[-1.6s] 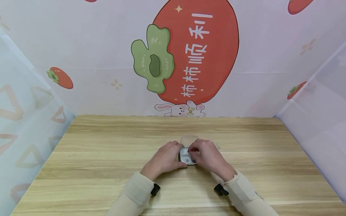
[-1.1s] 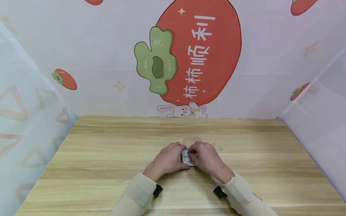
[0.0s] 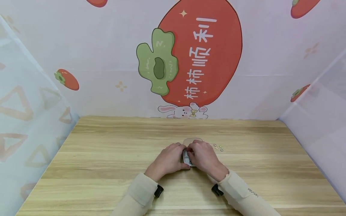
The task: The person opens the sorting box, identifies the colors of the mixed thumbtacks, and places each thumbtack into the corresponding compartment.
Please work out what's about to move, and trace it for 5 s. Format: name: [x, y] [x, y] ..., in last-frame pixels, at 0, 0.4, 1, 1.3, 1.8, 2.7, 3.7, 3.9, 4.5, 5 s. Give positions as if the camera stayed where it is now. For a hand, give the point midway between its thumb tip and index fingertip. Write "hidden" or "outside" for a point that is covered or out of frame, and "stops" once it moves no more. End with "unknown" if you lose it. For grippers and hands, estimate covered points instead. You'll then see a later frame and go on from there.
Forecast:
left hand: [186, 161] [186, 160] [182, 157] [181, 156] stops
right hand: [186, 153] [187, 153] [192, 154] [196, 152] [202, 150] [217, 143] [221, 146] [221, 146] [220, 146] [221, 149]

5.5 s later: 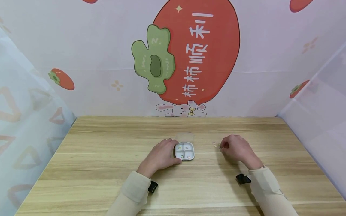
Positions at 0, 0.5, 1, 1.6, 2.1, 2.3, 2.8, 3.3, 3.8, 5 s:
dark green thumbtack: [221, 148] [220, 147] [219, 146] [216, 143] [211, 145] [209, 146] [196, 151] [186, 154] [182, 155] [180, 155]
right hand: [219, 150] [219, 150] [219, 147] [215, 145] [210, 146] [208, 148] [195, 153] [184, 155] [180, 155] [178, 156]

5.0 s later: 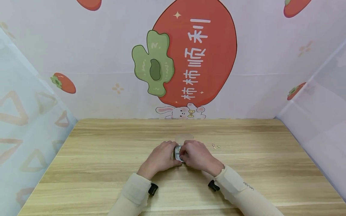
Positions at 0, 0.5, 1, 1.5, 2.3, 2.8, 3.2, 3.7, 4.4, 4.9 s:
right hand: [178, 158] [178, 158] [178, 158] [178, 158] [182, 157] [187, 155] [192, 153] [200, 150] [210, 147] [214, 146]

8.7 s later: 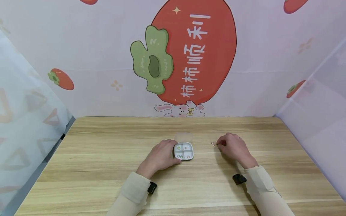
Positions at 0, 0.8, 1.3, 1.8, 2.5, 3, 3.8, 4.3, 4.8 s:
lime green thumbtack: [217, 144] [218, 144] [217, 143] [216, 142] [214, 141] [212, 142] [207, 144] [201, 146] [188, 148]
right hand: [216, 146] [217, 146] [217, 145] [216, 143] [213, 143] [211, 144] [207, 146] [199, 148] [186, 151]

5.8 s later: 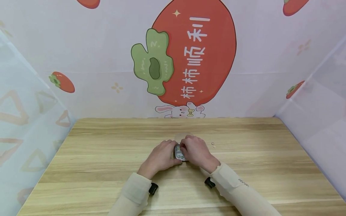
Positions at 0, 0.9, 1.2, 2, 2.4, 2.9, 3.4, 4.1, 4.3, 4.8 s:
right hand: [178, 149] [179, 148] [180, 149] [190, 148] [198, 146] [207, 146] [212, 147] stops

